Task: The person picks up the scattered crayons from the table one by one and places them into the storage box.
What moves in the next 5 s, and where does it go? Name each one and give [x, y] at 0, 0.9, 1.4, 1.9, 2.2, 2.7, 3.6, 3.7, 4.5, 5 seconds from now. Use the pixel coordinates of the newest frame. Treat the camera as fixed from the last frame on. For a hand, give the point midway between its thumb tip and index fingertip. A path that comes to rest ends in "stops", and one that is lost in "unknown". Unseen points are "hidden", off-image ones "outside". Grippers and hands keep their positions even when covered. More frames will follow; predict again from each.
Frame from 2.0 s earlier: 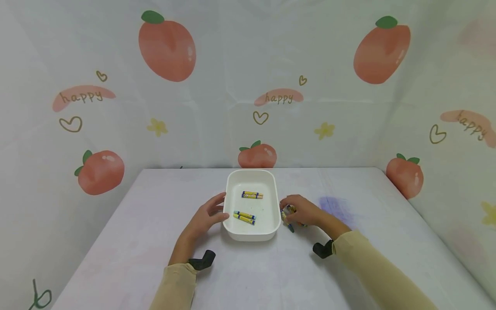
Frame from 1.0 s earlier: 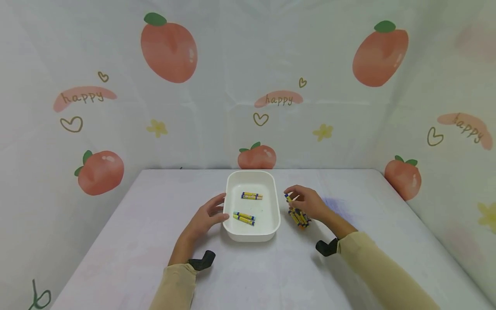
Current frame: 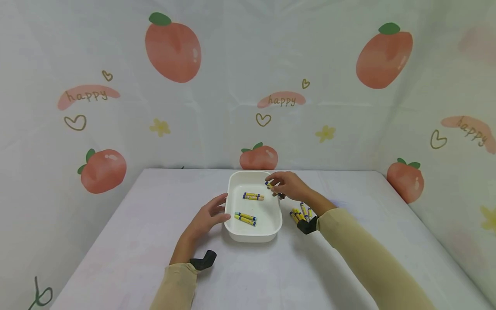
dark green crayon in yellow wrapper: [274, 189] [258, 197] [251, 210] stops
right hand: [266, 186] [249, 195] [245, 197] [250, 191] [257, 191] [271, 194] [295, 203] [297, 204] [301, 210] [301, 209]

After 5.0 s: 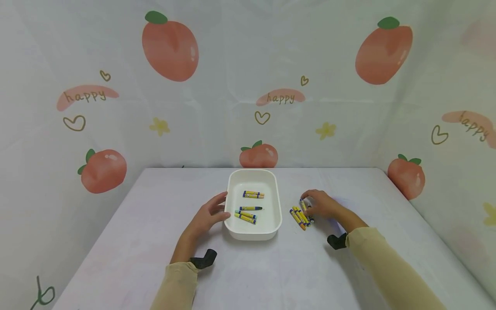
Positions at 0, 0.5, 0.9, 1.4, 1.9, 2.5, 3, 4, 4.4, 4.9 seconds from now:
gray-blue crayon in yellow wrapper: [306, 210] [304, 206] [303, 198] [294, 188] [281, 181] [266, 178] [256, 187] [251, 204] stops
right hand: [301, 207] [299, 204] [299, 198] [290, 189] [277, 181] [262, 180] [252, 188] [252, 189] [259, 182] [274, 173]

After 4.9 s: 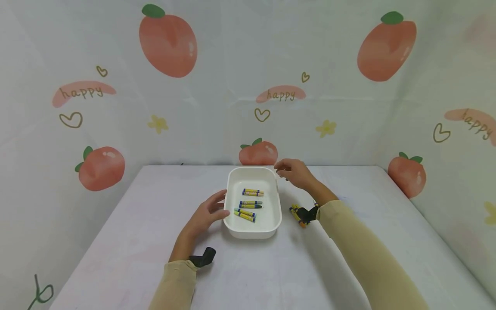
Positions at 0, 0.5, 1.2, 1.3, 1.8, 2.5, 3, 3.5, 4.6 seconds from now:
white crayon in yellow wrapper: [319, 209] [319, 209] [319, 209] [319, 209] [319, 209] [320, 209] [315, 205] [306, 196] [283, 183]
right hand: [274, 171] [287, 175] [304, 189] [306, 191] [311, 200] [312, 205] [308, 199] [303, 192] [281, 178]

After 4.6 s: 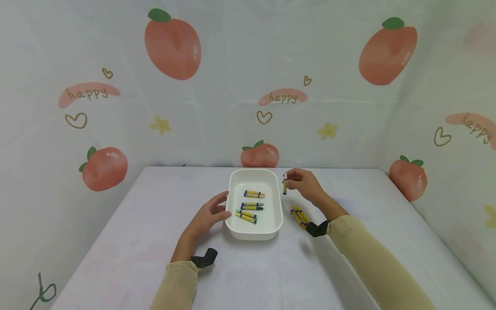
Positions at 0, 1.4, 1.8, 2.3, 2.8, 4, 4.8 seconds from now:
white crayon in yellow wrapper: [284, 184] [259, 187] [258, 189] [248, 202] stops
right hand: [283, 180] [251, 184] [250, 188] [251, 187] [259, 184] [287, 199] [298, 212]

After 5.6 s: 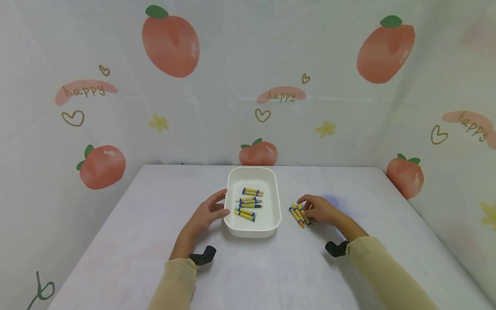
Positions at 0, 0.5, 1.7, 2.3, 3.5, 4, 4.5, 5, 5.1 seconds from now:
lemon yellow crayon: [304, 213] [304, 210] [282, 199] [275, 195] [255, 195] [253, 210] stops
right hand: [298, 210] [300, 205] [279, 194] [271, 190] [251, 192] [256, 191] [268, 190] [281, 193] [284, 194]

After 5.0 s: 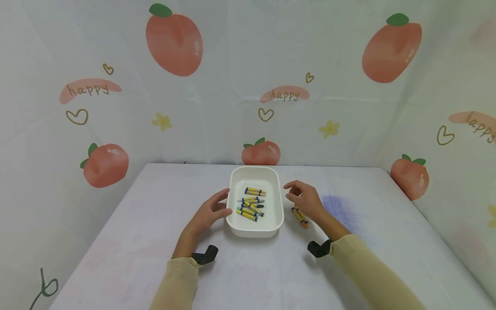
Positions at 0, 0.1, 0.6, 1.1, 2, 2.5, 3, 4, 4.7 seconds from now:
golden yellow crayon: [301, 214] [301, 214] [301, 214] [301, 214] [303, 215] [304, 215] [300, 204] [274, 190] [262, 196]
right hand: [284, 193] [287, 194] [293, 205] [295, 210] [297, 213] [298, 211] [294, 201] [267, 187] [254, 194]

